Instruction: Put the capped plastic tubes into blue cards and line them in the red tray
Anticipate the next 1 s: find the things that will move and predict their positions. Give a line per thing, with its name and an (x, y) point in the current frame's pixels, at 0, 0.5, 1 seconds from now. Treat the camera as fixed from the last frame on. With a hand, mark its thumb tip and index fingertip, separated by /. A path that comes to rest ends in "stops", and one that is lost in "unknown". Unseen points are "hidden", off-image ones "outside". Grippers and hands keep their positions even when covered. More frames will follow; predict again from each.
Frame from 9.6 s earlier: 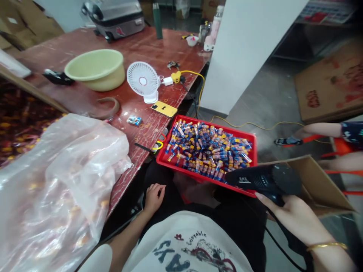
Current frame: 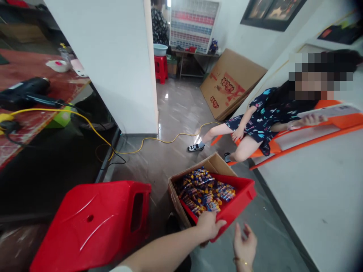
red plastic tray: (218, 202) (208, 180) (209, 187)
left hand: (225, 223)/(218, 222) (205, 182)/(202, 187) (205, 181)/(204, 189)
right hand: (238, 223)/(243, 223) (201, 234)/(206, 229) (174, 242)/(179, 232)

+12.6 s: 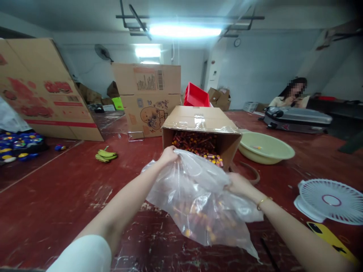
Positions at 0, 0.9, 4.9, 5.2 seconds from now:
translucent plastic bag: (203, 198) (204, 195) (206, 188) (206, 188)
handful of yellow-capped pink tubes: hidden hidden (144, 178) (153, 175)
left hand: (181, 156)/(178, 155) (150, 189)/(156, 187) (146, 177)/(145, 180) (156, 178)/(152, 176)

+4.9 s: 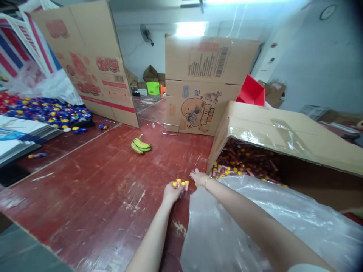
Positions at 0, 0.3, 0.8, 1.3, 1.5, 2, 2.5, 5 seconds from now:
translucent plastic bag: (267, 227) (267, 227) (270, 258) outside outside outside outside (268, 268)
handful of yellow-capped pink tubes: (180, 184) (191, 184) (204, 174) (265, 203) hidden hidden hidden hidden
left hand: (184, 184)/(181, 186) (195, 188)/(189, 183) (211, 181)/(205, 173) (273, 214)/(267, 195) outside/(285, 239) (207, 225)/(202, 231) (230, 196)/(228, 188) (224, 158)/(220, 165)

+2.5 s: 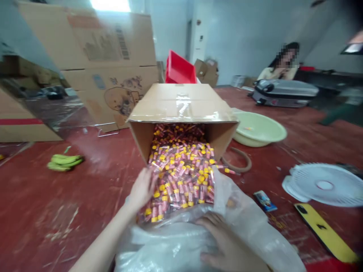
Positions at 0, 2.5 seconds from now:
translucent plastic bag: (199, 238) (186, 215)
left hand: (153, 177)/(155, 170) (143, 146)/(145, 153)
right hand: (202, 259)/(194, 224) (219, 144)/(218, 149)

